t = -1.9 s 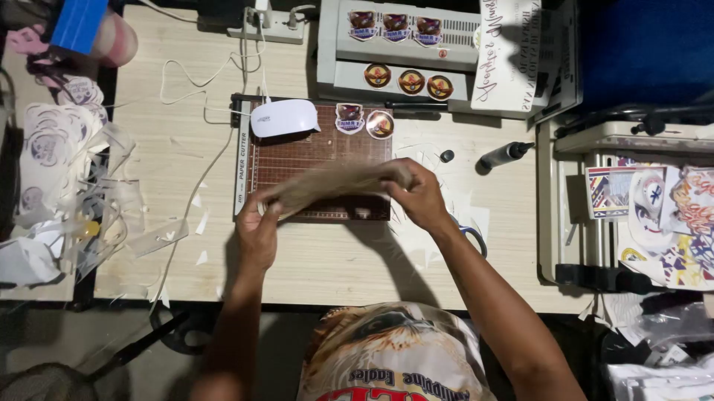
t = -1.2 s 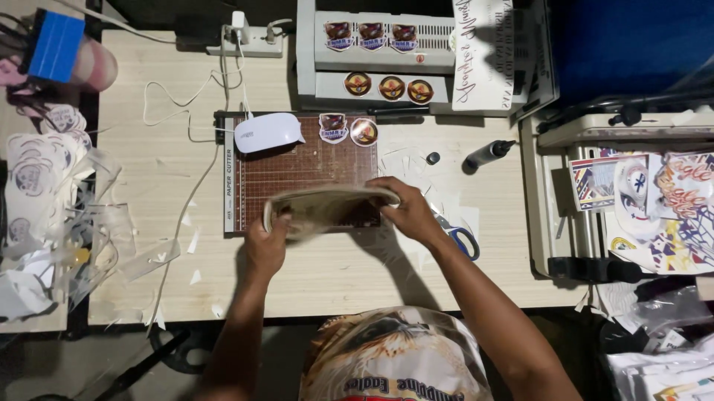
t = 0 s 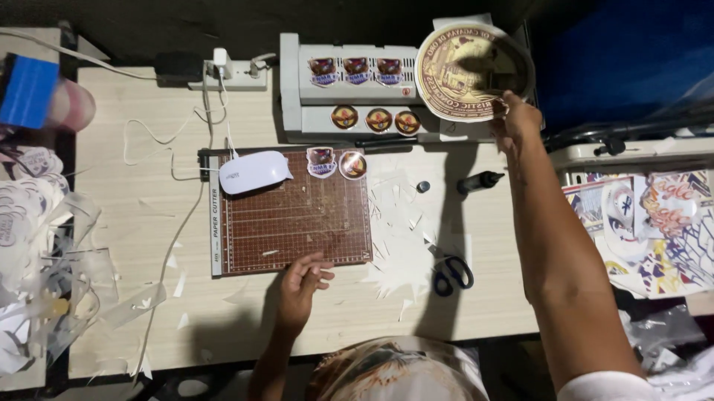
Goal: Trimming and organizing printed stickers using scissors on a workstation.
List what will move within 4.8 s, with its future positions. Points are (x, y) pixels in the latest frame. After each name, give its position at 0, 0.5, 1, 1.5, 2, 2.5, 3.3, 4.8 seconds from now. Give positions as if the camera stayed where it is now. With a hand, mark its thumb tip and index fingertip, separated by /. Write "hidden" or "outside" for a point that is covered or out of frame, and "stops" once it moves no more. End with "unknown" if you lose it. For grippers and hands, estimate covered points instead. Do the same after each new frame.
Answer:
large round gold seal stickers: (474, 72) (468, 93) stops
blue-handled scissors: (445, 266) (445, 266) (451, 281) (502, 287) (482, 294) stops
orange Eagle lettering stickers: (674, 204) (674, 204) (674, 204) (674, 204) (674, 204) (663, 211) (665, 212) (707, 214)
left hand: (316, 269)/(322, 256) (342, 278)/(342, 264) (359, 294)/(357, 268) (366, 293)/(360, 265) (370, 286)/(360, 265) (365, 284)/(350, 265) (355, 279)/(341, 266) (365, 279)/(352, 265)
right hand: (506, 93)/(501, 99) (456, 265)/(459, 257) (455, 293)/(461, 287) (511, 301)/(509, 288) (503, 289)/(515, 274) (630, 213)/(663, 212) (642, 217)/(646, 215) outside

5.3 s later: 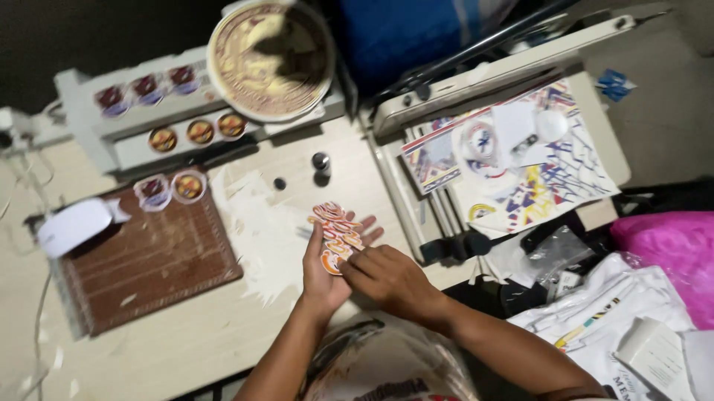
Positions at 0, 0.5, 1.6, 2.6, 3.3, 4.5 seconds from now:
orange Eagle lettering stickers: (338, 236) (297, 262) (291, 253) (191, 246) (179, 241) (179, 241)
small rectangular lettered stickers: (524, 145) (524, 145) (524, 145) (524, 145) hidden (511, 177)
left hand: (316, 222)/(357, 214) (247, 242)/(319, 226) (254, 250)/(273, 237) (171, 259)/(161, 247) (223, 255)/(205, 240) (267, 280)/(254, 259)
right hand: (360, 283)/(340, 263) (321, 232)/(320, 194) (303, 237)/(296, 232) (281, 267)/(283, 254) (518, 158)/(522, 142) (519, 185)/(520, 166)

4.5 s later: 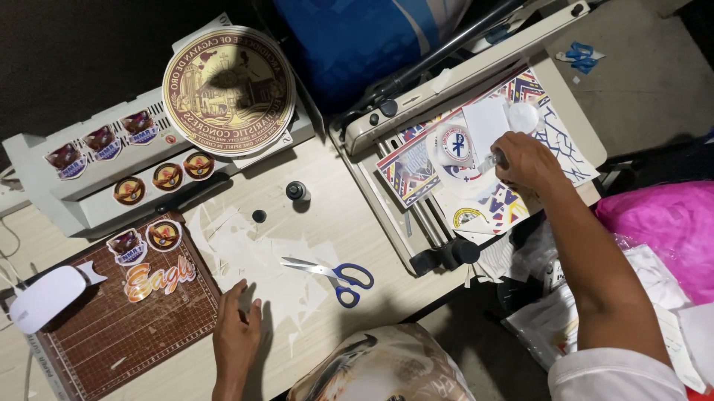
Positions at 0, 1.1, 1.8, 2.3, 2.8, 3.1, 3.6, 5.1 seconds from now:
small rectangular lettered stickers: (491, 159) (405, 189) (306, 291) (292, 282) (240, 293) (194, 306) (197, 308) (187, 308)
left hand: (258, 302)/(241, 282) (318, 264)/(316, 239) (317, 262)/(329, 250) (286, 254)/(312, 247) (234, 305)/(231, 287) (173, 313)/(177, 311) (195, 306)/(183, 301) (280, 294)/(273, 278)
right hand: (499, 168)/(497, 149) (410, 209)/(418, 191) (329, 307)/(294, 246) (324, 273)/(321, 265) (316, 276)/(309, 262) (370, 235)/(364, 223) (462, 170)/(459, 115) (456, 170)/(451, 124)

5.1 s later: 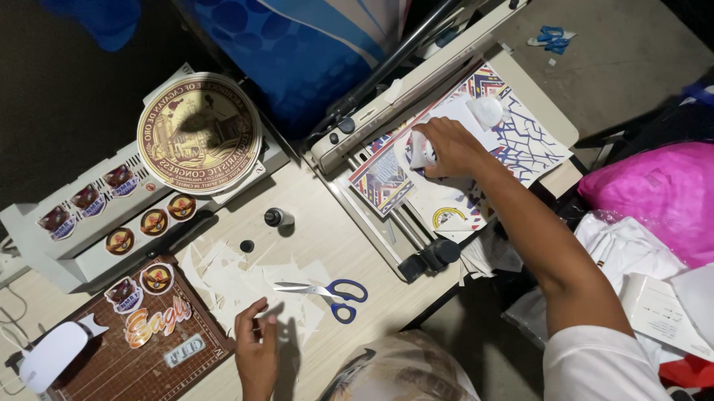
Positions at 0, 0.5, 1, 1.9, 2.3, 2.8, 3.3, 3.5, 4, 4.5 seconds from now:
round blue cross logo stickers: (422, 148) (357, 255) (349, 261) (352, 238) (332, 261) (330, 267) stops
rectangular tribal-pattern print: (382, 182) (382, 182) (382, 182) (382, 182) (382, 182) (373, 169) (410, 139) (382, 165) stops
left hand: (273, 317)/(265, 303) (343, 251)/(363, 238) (347, 262)/(352, 249) (339, 240)/(348, 223) (323, 260)/(324, 247) (321, 267)/(325, 256) stops
right hand: (429, 170)/(415, 127) (378, 271)/(339, 222) (462, 128)/(476, 103) (376, 239)/(377, 222) (406, 186)/(417, 145) (385, 203)/(389, 157) (428, 154)/(444, 175) (414, 181)/(409, 160) (413, 192)/(412, 155) (412, 186)/(413, 155)

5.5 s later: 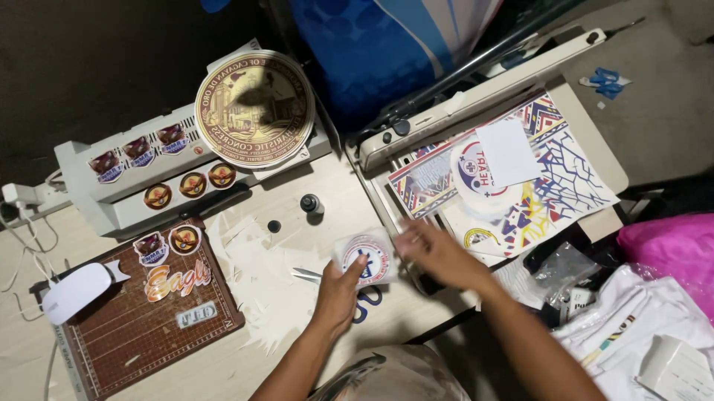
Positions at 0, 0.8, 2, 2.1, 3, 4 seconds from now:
round blue cross logo stickers: (366, 258) (357, 264) (468, 189) (492, 168) (468, 152) hidden
left hand: (365, 257)/(371, 249) (350, 254)/(356, 246) (337, 314)/(347, 300) (336, 315)/(345, 304) (322, 314)/(327, 305) (171, 400)/(177, 384)
right hand: (402, 248)/(402, 225) (369, 265)/(368, 248) (488, 192)/(499, 179) (508, 171)/(510, 166) (473, 145)/(477, 142) (257, 358)/(251, 342)

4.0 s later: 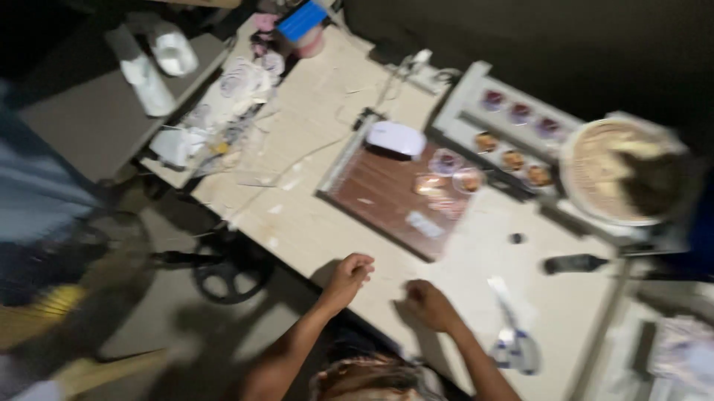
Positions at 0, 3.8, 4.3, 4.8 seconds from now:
pile of white Heart Service stickers: (240, 84) (218, 94) (222, 96) (200, 67)
left hand: (367, 266)/(372, 262) (234, 123)/(209, 108) (232, 124)/(219, 105) (216, 99)/(207, 87)

